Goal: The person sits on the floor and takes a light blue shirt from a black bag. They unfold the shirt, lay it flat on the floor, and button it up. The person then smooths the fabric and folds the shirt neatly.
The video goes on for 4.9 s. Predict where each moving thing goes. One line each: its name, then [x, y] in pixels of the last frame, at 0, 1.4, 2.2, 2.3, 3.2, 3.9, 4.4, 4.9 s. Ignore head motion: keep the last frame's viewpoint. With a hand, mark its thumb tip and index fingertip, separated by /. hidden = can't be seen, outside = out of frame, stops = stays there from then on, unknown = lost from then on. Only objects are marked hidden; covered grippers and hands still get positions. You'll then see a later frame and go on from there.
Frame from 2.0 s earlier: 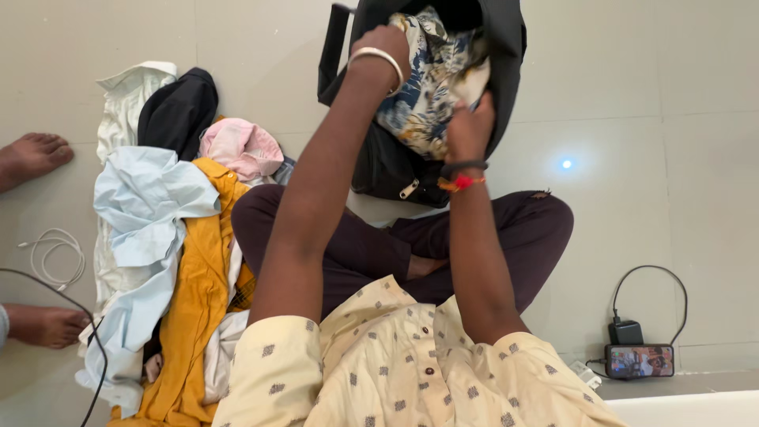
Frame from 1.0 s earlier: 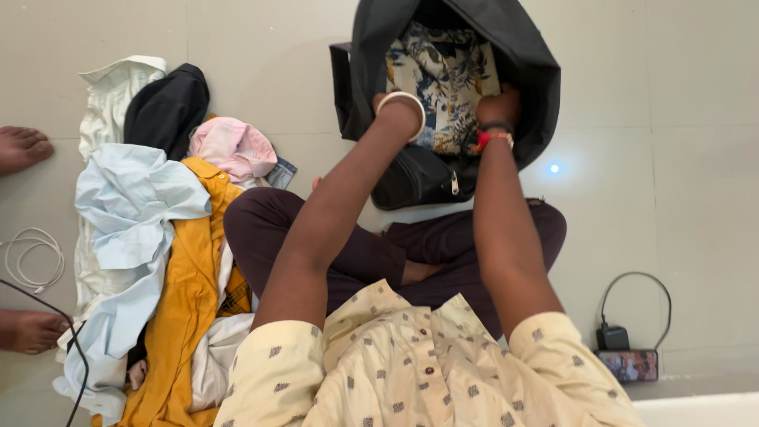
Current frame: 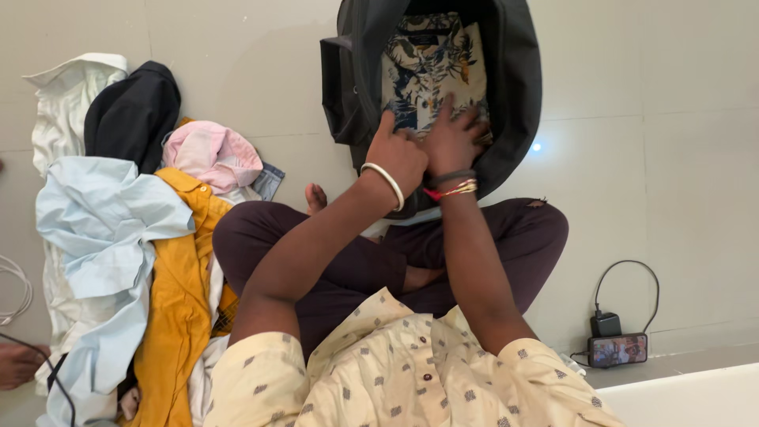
floral print shirt: [434, 78] [438, 85] [445, 97] [445, 97] hidden hidden hidden hidden
black duffel bag: [439, 95] [409, 93] [438, 112] [437, 114] [521, 90] [620, 225] [633, 235] [649, 247]
light blue shirt: [101, 247] [101, 247] [101, 247] [101, 247] [101, 247] [81, 243] [197, 131] [288, 143]
left hand: [411, 162]/[401, 170] [440, 180]/[434, 188] [427, 172]/[372, 69] [425, 179]/[391, 76] [228, 153]/[218, 128] [115, 206]/[97, 197] [84, 40]/[99, 40] unknown
right hand: [428, 123]/[462, 93] [380, 96]/[389, 81] [486, 108]/[508, 96] [465, 122]/[501, 104] [566, 114]/[570, 116] [657, 277]/[676, 284] unknown

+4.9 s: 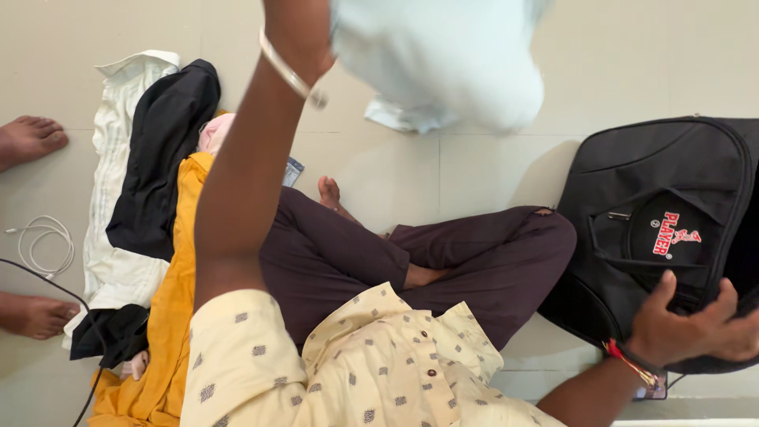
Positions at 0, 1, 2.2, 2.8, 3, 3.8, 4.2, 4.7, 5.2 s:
black duffel bag: [664, 243] [691, 250] stops
light blue shirt: [309, 124] [436, 151] [418, 146] [408, 145] [408, 145] [410, 146] [409, 148] [421, 152] [438, 160]
right hand: [662, 289]/[709, 293] [420, 205]/[429, 184] [448, 171]/[456, 141] [447, 175]/[446, 156] [448, 173]/[445, 158] [448, 173]/[444, 170] [445, 168]/[448, 168] [453, 176]/[455, 178] [498, 173]/[491, 171]

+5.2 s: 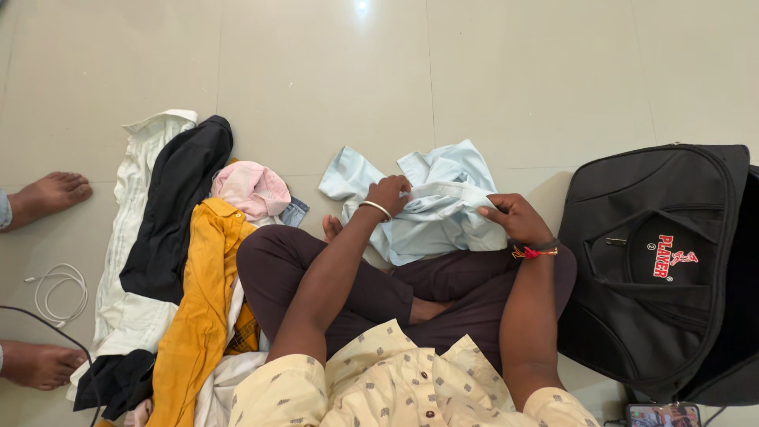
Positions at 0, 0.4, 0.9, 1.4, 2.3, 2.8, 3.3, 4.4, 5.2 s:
left hand: [408, 197]/[406, 188] [403, 202]/[404, 196] [410, 189]/[420, 182] [415, 223]/[420, 214] [418, 210]/[422, 198] [424, 216]/[427, 202] [424, 201]/[424, 191] [365, 178]/[360, 181] [351, 130]/[343, 119]
right hand: [479, 211]/[473, 209] [465, 220]/[468, 223] [440, 199]/[452, 173] [429, 211]/[429, 207] [424, 215]/[423, 190] [438, 209]/[433, 197] [437, 206]/[436, 185] [484, 205]/[486, 202] [568, 179]/[570, 178]

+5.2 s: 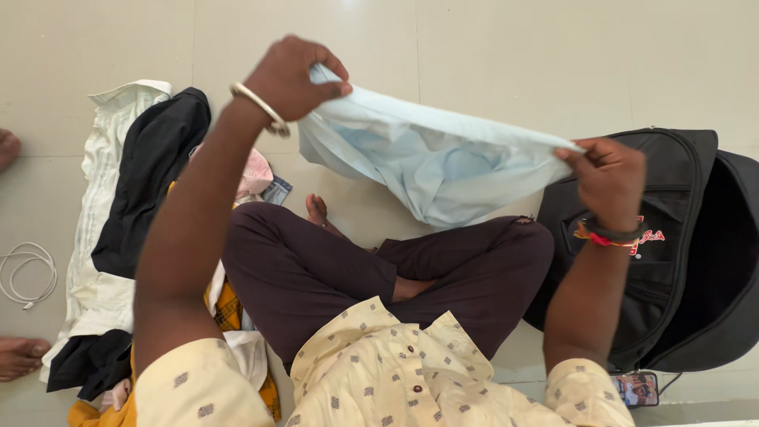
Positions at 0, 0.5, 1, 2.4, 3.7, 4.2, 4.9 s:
light blue shirt: [427, 157] [456, 150] [432, 115] [400, 157] stops
right hand: [563, 150]/[564, 150] [671, 179]/[665, 161] [594, 8]/outside [417, 177]/[421, 174] [418, 177]/[418, 170] stops

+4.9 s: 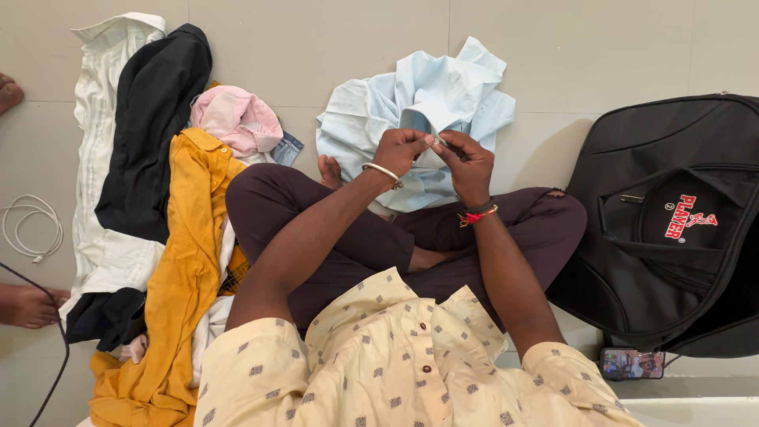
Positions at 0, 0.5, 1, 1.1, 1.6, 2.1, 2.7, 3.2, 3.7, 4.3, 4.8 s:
left hand: [432, 138]/[435, 146] [437, 142]/[436, 149] [435, 140]/[434, 147] [434, 141]/[433, 148] [431, 143]/[431, 151] [432, 150]/[446, 139] [424, 155]/[428, 151] [425, 155]/[424, 158] [429, 152]/[430, 150] [429, 157]/[429, 148] [429, 159]/[428, 151]
right hand: [437, 147]/[441, 137] [449, 149]/[449, 144] [445, 149]/[444, 142] [443, 149]/[444, 145] [436, 152]/[440, 146] [439, 152]/[440, 146] [441, 161]/[440, 151] [438, 157]/[439, 150] [438, 154]/[439, 147] [435, 157]/[437, 149] [434, 157]/[436, 153]

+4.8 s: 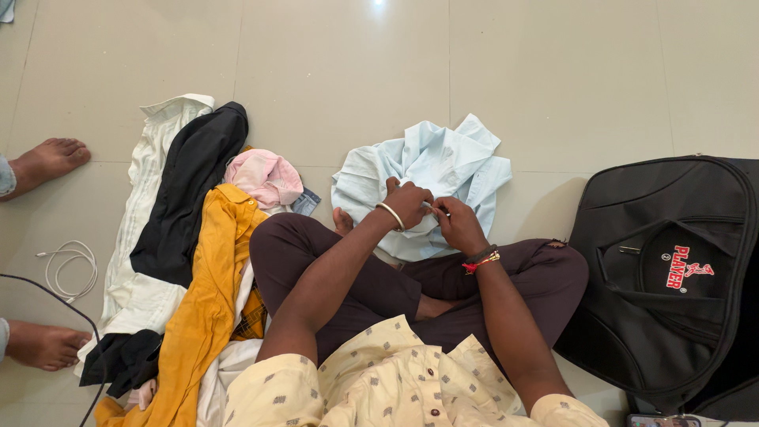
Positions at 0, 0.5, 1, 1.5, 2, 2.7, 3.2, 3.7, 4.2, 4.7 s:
light blue shirt: [422, 180] [422, 180] [423, 185] [421, 193] [417, 192] [414, 192] [426, 186] [431, 192] [457, 190] [480, 195]
left hand: [430, 213]/[430, 206] [434, 192]/[422, 204] [430, 219]/[435, 214] [440, 255]/[450, 252] [412, 243]/[408, 227] [430, 210]/[426, 186] [425, 211]/[429, 164] [420, 201]/[421, 182] [410, 169]/[403, 170] [459, 218]/[450, 196]
right hand: [435, 210]/[437, 207] [435, 201]/[438, 195] [446, 202]/[443, 196] [457, 207]/[462, 198] [464, 195]/[466, 172] [455, 191]/[446, 174] [517, 158]/[513, 144] [506, 164]/[504, 154] [580, 171]/[578, 159] [579, 169]/[563, 154]

